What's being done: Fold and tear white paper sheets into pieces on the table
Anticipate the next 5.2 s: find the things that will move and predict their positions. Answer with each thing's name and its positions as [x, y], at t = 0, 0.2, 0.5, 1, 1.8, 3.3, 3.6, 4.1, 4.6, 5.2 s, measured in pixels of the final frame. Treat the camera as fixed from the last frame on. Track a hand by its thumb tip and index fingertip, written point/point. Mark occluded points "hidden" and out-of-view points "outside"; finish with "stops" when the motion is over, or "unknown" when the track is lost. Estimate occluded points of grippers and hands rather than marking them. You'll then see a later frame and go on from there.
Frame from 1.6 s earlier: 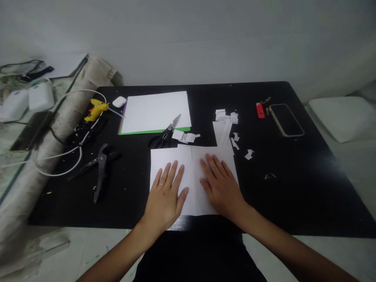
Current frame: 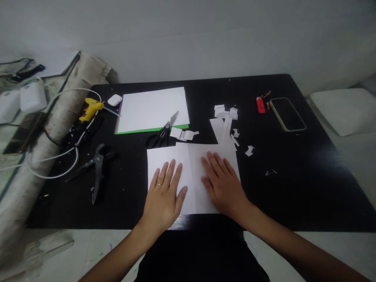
white paper half-sheet: [170, 180] [170, 180] [168, 180] [169, 180] hidden [164, 182] [167, 183] [170, 173] [185, 157] [186, 161]
left hand: [185, 188]/[183, 166] [184, 188]/[183, 165] [183, 188]/[181, 165] [184, 196]/[184, 173] unknown

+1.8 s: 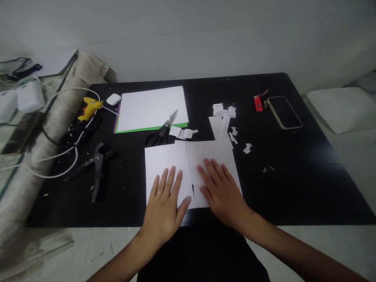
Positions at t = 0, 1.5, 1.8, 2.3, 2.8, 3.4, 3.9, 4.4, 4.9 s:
white paper half-sheet: hidden [164, 180] [166, 181] [170, 171] [184, 155] [185, 158] [190, 166] [189, 168] [187, 188]

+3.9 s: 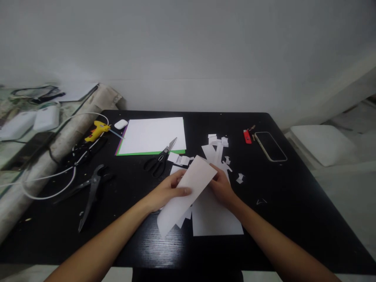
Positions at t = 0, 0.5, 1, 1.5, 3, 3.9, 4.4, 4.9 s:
white paper half-sheet: [186, 194] [184, 197] [181, 218] [175, 219] [166, 225] stops
left hand: [192, 190]/[195, 175] [193, 190]/[196, 179] [189, 182]/[193, 180] [188, 181]/[190, 177] [189, 188]/[188, 188] stops
right hand: [198, 174]/[200, 172] [203, 171]/[199, 162] [194, 185]/[198, 174] [193, 187]/[193, 175] [191, 194]/[192, 184] stops

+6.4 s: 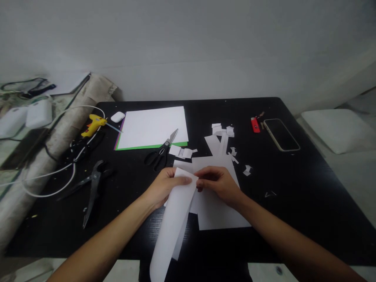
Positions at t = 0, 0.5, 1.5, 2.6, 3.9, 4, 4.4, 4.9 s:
white paper half-sheet: [173, 222] [172, 222] [174, 221] [177, 213] [176, 208] [179, 208] [188, 168] [187, 162]
left hand: [192, 180]/[195, 180] [193, 180]/[195, 181] [191, 177]/[192, 178] [184, 164]/[185, 171] [184, 167]/[181, 174] [185, 167]/[182, 174] [182, 174]/[180, 172] [162, 151]/[155, 144]
right hand: [195, 184]/[195, 176] [195, 183]/[194, 176] [197, 174]/[198, 179] [199, 170]/[202, 180] [197, 173]/[202, 182] [197, 173]/[203, 180] [209, 158]/[211, 167] [210, 179]/[198, 180]

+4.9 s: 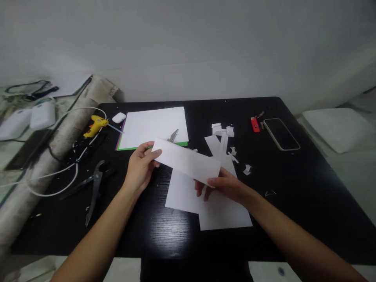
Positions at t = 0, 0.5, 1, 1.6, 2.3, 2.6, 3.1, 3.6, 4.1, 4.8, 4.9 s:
white paper half-sheet: [187, 161] [210, 213] [215, 212] [216, 214] [219, 215] [219, 216] [219, 216] [219, 217] [219, 217] [218, 216] [217, 211]
left hand: [163, 150]/[156, 144] [195, 181]/[190, 173] [194, 183]/[195, 172] [194, 186]/[195, 173] [194, 187]/[196, 174] [195, 188]/[196, 174] [195, 188]/[196, 175] [195, 188]/[196, 175] [195, 187]/[195, 172] [192, 177]/[189, 188] [190, 175]/[186, 186]
right hand: [210, 178]/[198, 179] [193, 180]/[193, 175] [196, 178]/[199, 169] [195, 181]/[198, 170] [195, 181]/[199, 171] [195, 181]/[198, 171] [195, 182]/[198, 171] [195, 181]/[199, 171] [194, 181]/[199, 172] [194, 179]/[195, 172] [197, 172]/[196, 174]

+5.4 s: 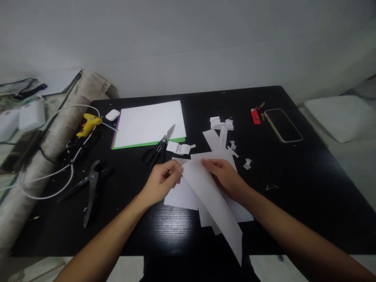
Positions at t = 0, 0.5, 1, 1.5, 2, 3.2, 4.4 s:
white paper half-sheet: [214, 202] [210, 192] [210, 188] [207, 200] [207, 202] [196, 175] [190, 163]
left hand: [183, 168]/[179, 180] [178, 164]/[175, 175] [176, 162]/[173, 174] [182, 169]/[182, 173] [185, 170]/[183, 179] [187, 168]/[184, 180] [184, 165]/[181, 176]
right hand: [200, 160]/[201, 173] [199, 162]/[198, 167] [198, 163]/[197, 169] [192, 174]/[194, 183] [189, 181]/[192, 189] [199, 160]/[197, 170] [200, 158]/[199, 170]

